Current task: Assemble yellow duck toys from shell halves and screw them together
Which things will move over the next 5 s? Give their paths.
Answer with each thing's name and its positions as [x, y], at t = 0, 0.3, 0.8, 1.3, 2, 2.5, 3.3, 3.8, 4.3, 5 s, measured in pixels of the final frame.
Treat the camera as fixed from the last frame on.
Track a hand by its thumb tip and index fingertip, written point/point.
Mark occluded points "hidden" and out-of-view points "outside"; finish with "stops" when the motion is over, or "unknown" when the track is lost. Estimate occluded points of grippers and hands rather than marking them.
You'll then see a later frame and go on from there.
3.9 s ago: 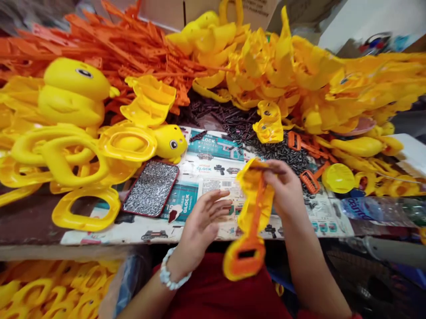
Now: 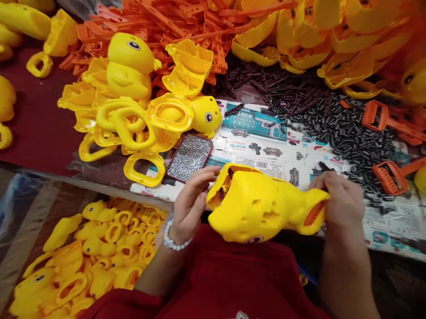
yellow duck shell half with screw holes: [266, 207] [270, 191] [256, 196] [256, 200] [255, 197] [255, 197] [258, 210] [257, 208] stops
left hand: [210, 197]/[218, 176] [225, 200]/[225, 173] [238, 207]/[234, 167] [238, 209]/[233, 168] [241, 230]/[237, 170] [238, 217]/[238, 170] [235, 201]/[237, 179] [227, 202]/[234, 184] [240, 251]/[237, 178] [239, 204]/[238, 179]
right hand: [320, 173]/[315, 192] [275, 197]/[288, 169] [240, 217]/[250, 180] [244, 217]/[249, 183] [244, 212]/[249, 183] [246, 213]/[251, 183] [251, 228]/[252, 199] [248, 224]/[251, 197] [246, 223]/[248, 196] [245, 225]/[252, 195]

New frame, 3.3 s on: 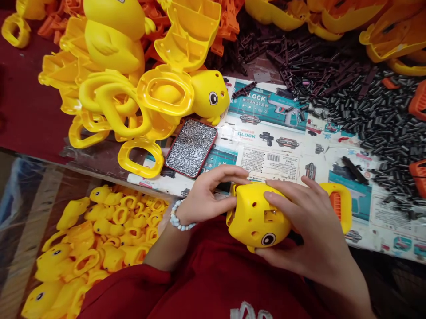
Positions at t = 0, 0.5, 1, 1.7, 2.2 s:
yellow duck shell half with screw holes: [272, 215] [270, 213] [265, 214] [267, 212] [290, 209]
left hand: [242, 200]/[246, 176] [234, 201]/[243, 182] [247, 257]/[247, 175] [248, 206]/[247, 174] [264, 240]/[256, 176]
right hand: [261, 234]/[264, 200] [259, 231]/[263, 198] [256, 229]/[259, 197] [255, 233]/[264, 195] [279, 222]/[283, 188]

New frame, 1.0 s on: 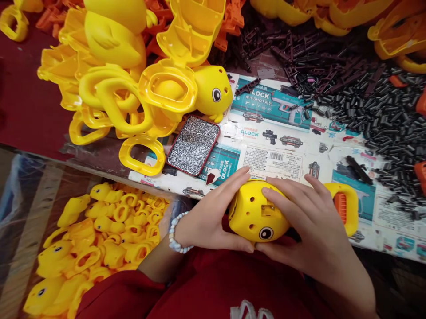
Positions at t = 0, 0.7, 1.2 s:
yellow duck shell half with screw holes: [270, 213] [271, 211] [296, 208]
left hand: [250, 256]/[251, 173] [252, 205]/[250, 173] [269, 239]/[261, 174]
right hand: [261, 228]/[263, 196] [260, 232]/[268, 194] [284, 221]/[289, 187]

